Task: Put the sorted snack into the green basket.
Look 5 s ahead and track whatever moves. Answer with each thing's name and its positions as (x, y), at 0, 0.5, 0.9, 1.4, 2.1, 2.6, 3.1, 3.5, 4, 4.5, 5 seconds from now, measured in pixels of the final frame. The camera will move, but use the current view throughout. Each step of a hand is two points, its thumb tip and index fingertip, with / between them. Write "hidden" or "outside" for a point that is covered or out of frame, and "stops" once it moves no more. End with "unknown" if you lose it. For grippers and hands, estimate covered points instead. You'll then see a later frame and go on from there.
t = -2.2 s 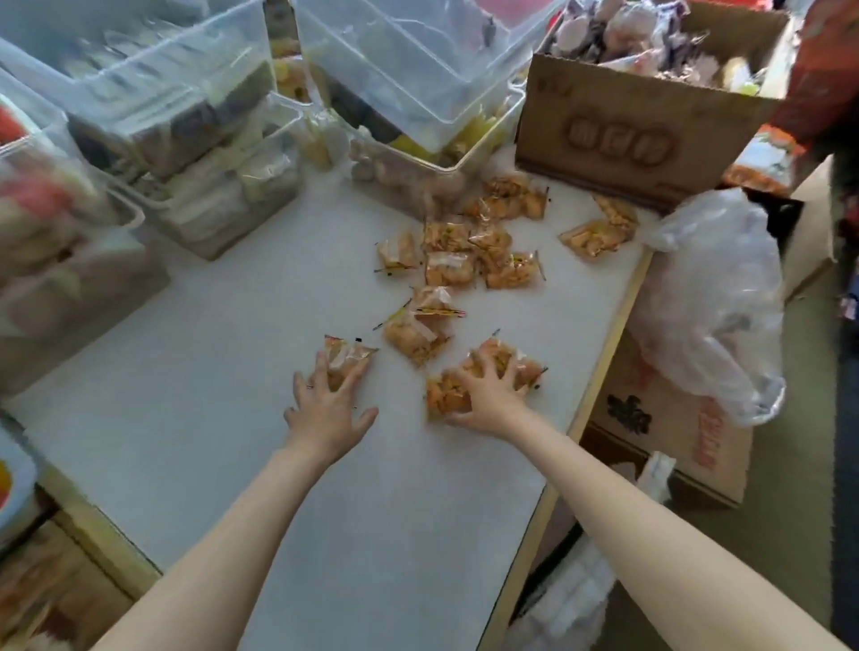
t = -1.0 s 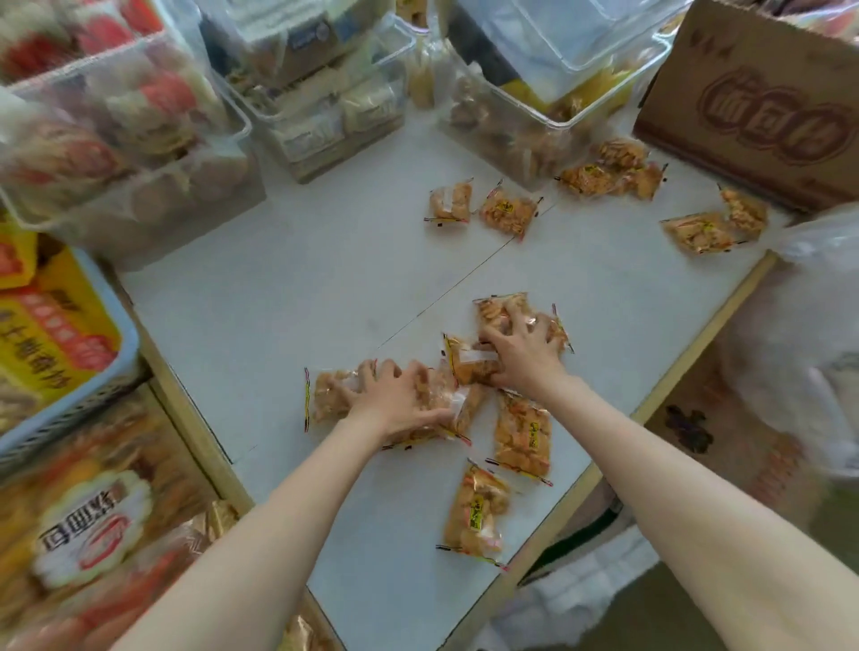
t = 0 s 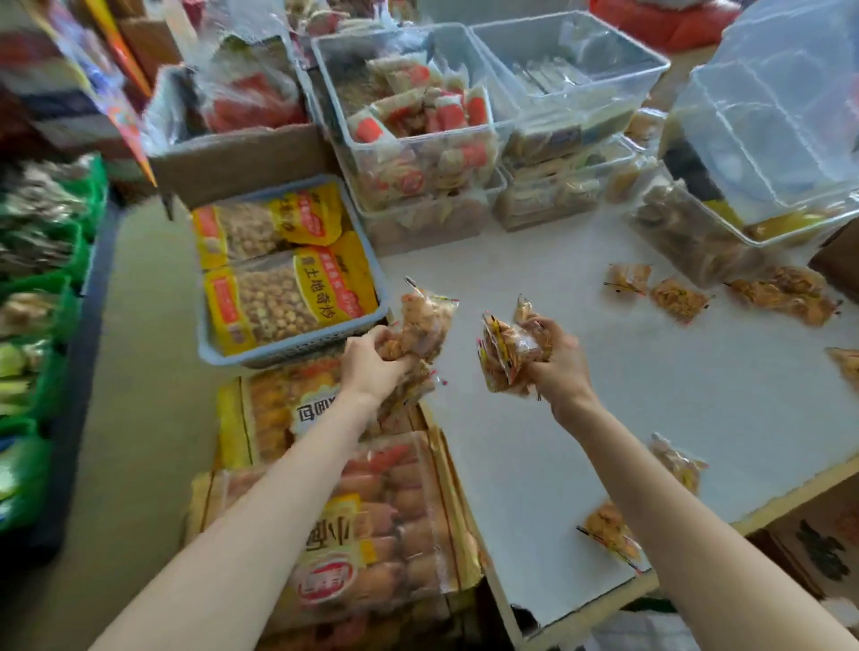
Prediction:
bunch of orange snack packets: (416, 342) outside outside outside outside outside outside hidden hidden hidden hidden
bunch of orange snack packets: (514, 349) outside outside outside outside (6, 294) outside hidden hidden hidden hidden
left hand: (430, 355)/(408, 342) outside outside outside outside outside outside outside (71, 247)/(104, 251) (322, 538)/(361, 536) (568, 552)/(599, 514)
right hand: (518, 364)/(516, 325) outside outside outside outside (19, 292)/(29, 285) outside (33, 135)/(38, 135) (111, 351)/(152, 345) outside outside

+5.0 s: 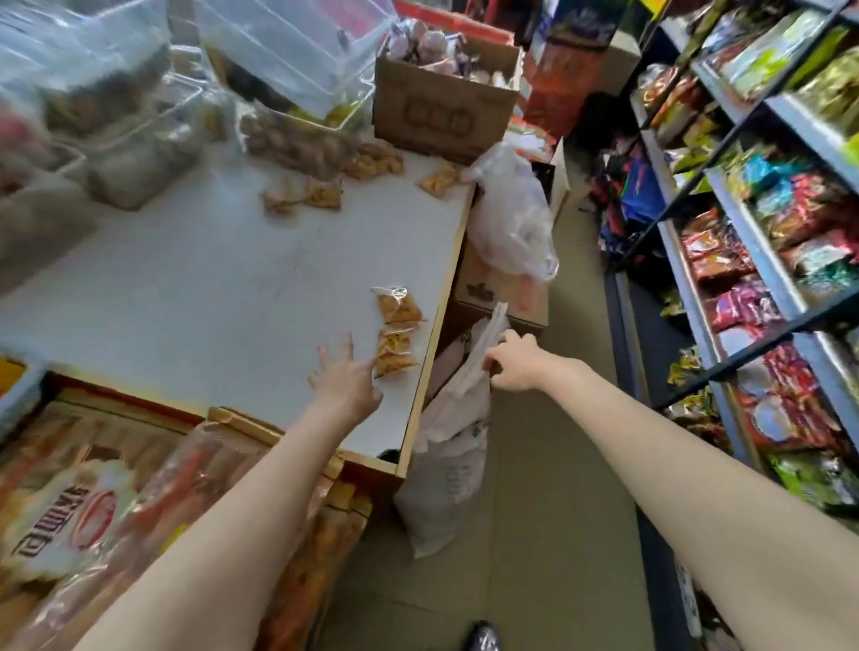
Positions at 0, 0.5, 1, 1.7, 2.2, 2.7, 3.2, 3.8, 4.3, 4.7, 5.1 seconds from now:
bunch of orange snack packets: (396, 329) (396, 322) (398, 295) (398, 239) (377, 252) (390, 245) (400, 248) (392, 275) (328, 530) outside hidden
bunch of orange snack packets: (373, 161) (373, 161) (373, 161) (373, 161) (379, 158) (369, 183) (382, 212) (379, 242) (301, 424) outside hidden
left hand: (377, 382)/(376, 348) (421, 360)/(403, 352) (429, 284)/(390, 271) (408, 250)/(396, 231) (393, 258)/(372, 245) (397, 213)/(368, 231) (422, 234)/(391, 244) (405, 268)/(375, 282) (352, 523)/(311, 552) outside unknown
right hand: (494, 373)/(482, 363) (536, 287)/(519, 287) (477, 263)/(447, 254) (433, 194)/(425, 173) (385, 180)/(366, 156) (391, 182)/(377, 171) (403, 225)/(379, 203) (399, 238)/(377, 230) (327, 436)/(290, 426) outside unknown

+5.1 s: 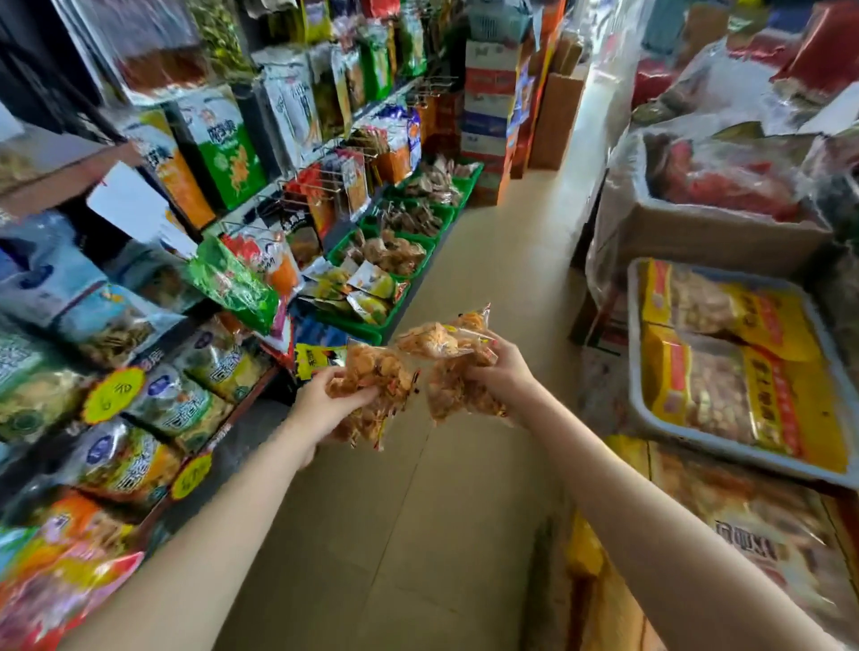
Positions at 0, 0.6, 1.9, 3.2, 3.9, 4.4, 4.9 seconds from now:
bunch of orange snack packets: (370, 389) (386, 232) (383, 208) hidden hidden hidden hidden
bunch of orange snack packets: (456, 362) (428, 205) (404, 210) hidden hidden hidden hidden
left hand: (380, 383)/(358, 370) (387, 232)/(381, 222) (393, 218)/(394, 220) outside outside outside outside
right hand: (460, 376)/(455, 340) (438, 223)/(435, 211) (423, 209)/(425, 210) outside outside outside outside

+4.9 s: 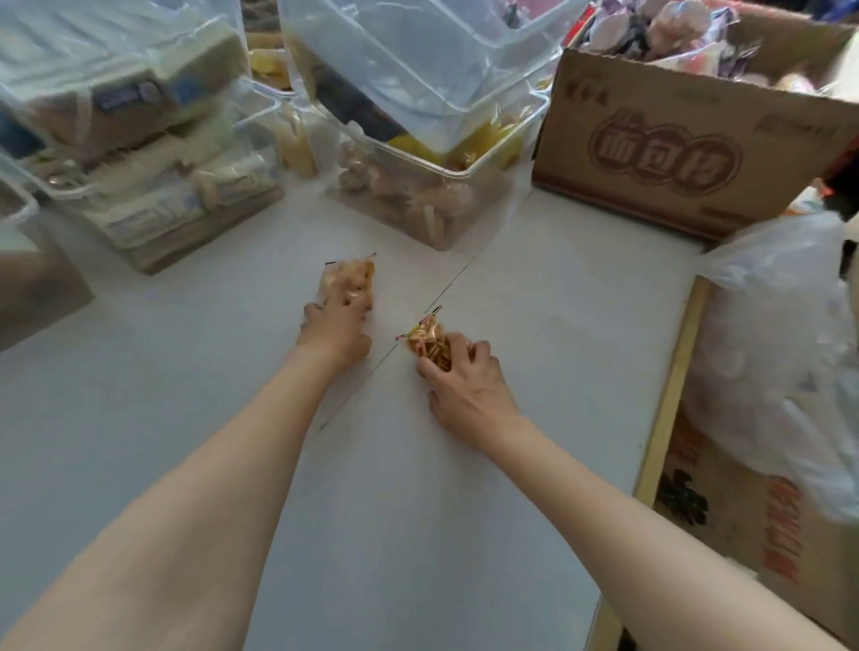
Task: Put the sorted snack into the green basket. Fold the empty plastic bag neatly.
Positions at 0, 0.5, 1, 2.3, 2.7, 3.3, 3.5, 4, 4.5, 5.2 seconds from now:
orange snack packet: (348, 279) (180, 606) hidden hidden hidden hidden hidden hidden hidden hidden
orange snack packet: (429, 340) (280, 627) hidden hidden hidden hidden hidden hidden hidden hidden
left hand: (356, 332)/(366, 302) outside unknown
right hand: (448, 429)/(432, 385) (333, 632)/(282, 559) unknown

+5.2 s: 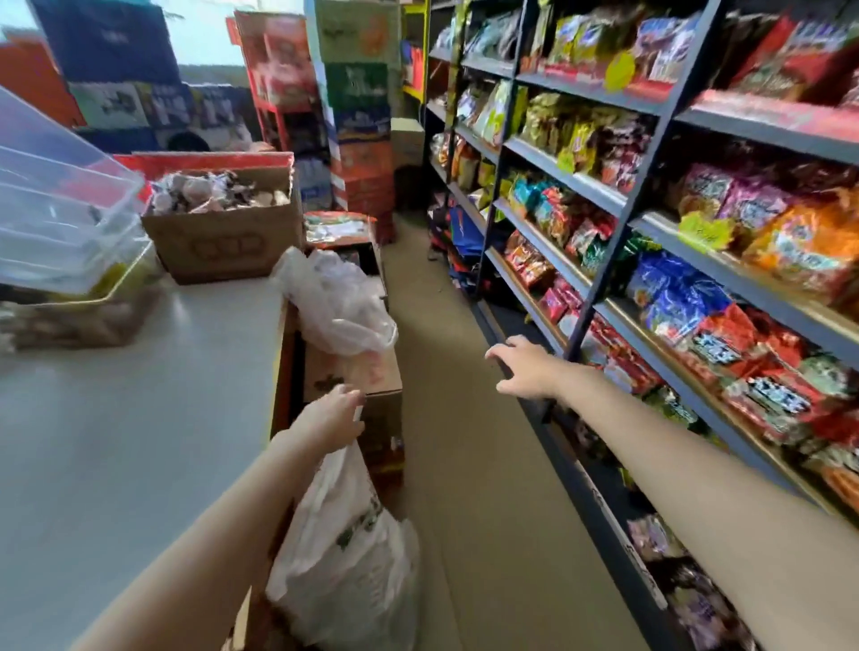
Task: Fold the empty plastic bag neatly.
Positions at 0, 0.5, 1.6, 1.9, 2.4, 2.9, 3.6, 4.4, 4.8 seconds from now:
clear plastic bag: (336, 302) (336, 302) (342, 244) (358, 235) (390, 209) (387, 227) (365, 246) (400, 234) (397, 235)
left hand: (358, 416)/(364, 395) (322, 321)/(309, 310) (314, 186)/(315, 178) (321, 159)/(316, 140) (364, 180)/(354, 186) (378, 162)/(360, 171) (362, 182)/(361, 185) (385, 161)/(379, 164) (348, 219)/(346, 218)
right hand: (498, 379)/(484, 353) (449, 255)/(445, 237) (346, 197)/(328, 177) (343, 186)/(338, 185) (368, 154)/(367, 151) (376, 178)/(362, 178) (359, 144)/(357, 142) (397, 167)/(386, 161) (410, 142)/(403, 141)

